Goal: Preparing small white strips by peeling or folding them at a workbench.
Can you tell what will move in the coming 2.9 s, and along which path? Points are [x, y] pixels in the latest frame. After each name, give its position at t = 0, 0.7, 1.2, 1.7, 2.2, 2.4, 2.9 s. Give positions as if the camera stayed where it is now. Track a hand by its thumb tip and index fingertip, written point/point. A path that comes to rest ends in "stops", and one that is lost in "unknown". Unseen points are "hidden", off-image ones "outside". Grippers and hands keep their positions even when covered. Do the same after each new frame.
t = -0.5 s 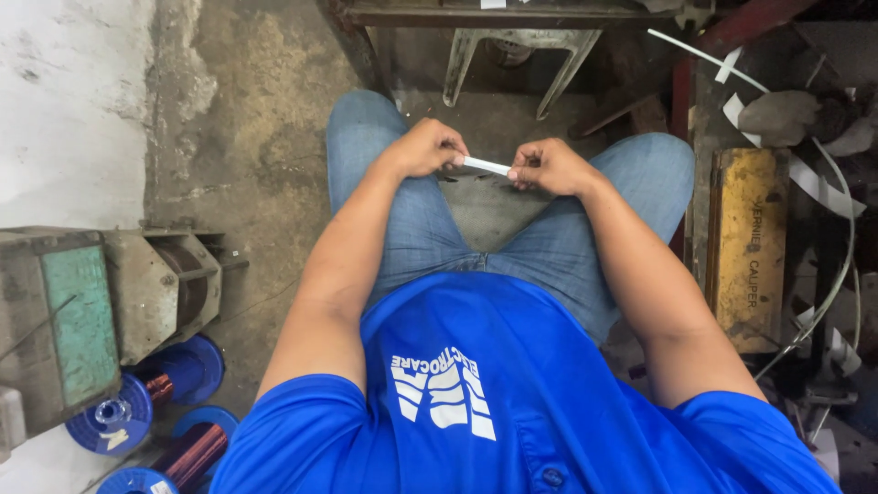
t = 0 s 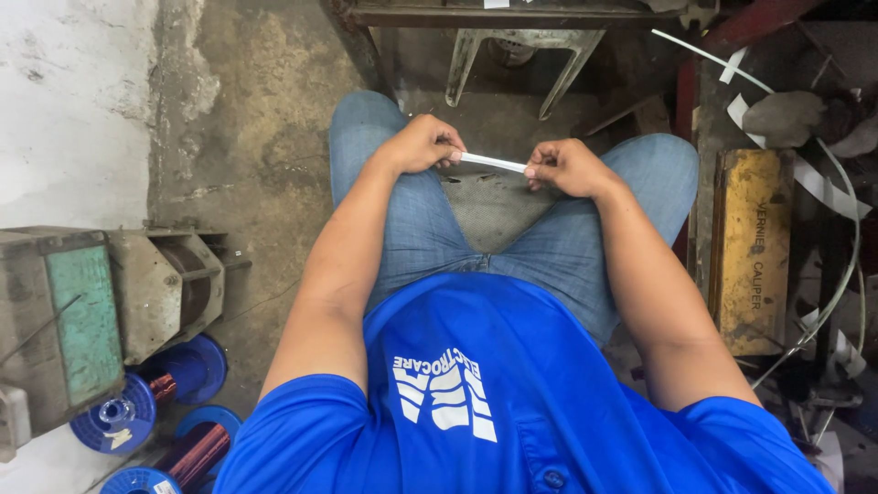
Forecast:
small white strip: [492, 162] [493, 142] [515, 149] [504, 150] [495, 152] stops
left hand: [459, 156]/[462, 155] [461, 153]/[465, 138] [487, 159]/[491, 145] [484, 152]/[484, 147] [483, 149]/[479, 154] [481, 147]/[479, 141] [488, 156]/[488, 139]
right hand: [524, 173]/[527, 175] [558, 132]/[562, 122] [500, 160]/[500, 142] [499, 155]/[499, 147] [497, 155]/[501, 157] [495, 153]/[500, 135] [498, 152]/[501, 140]

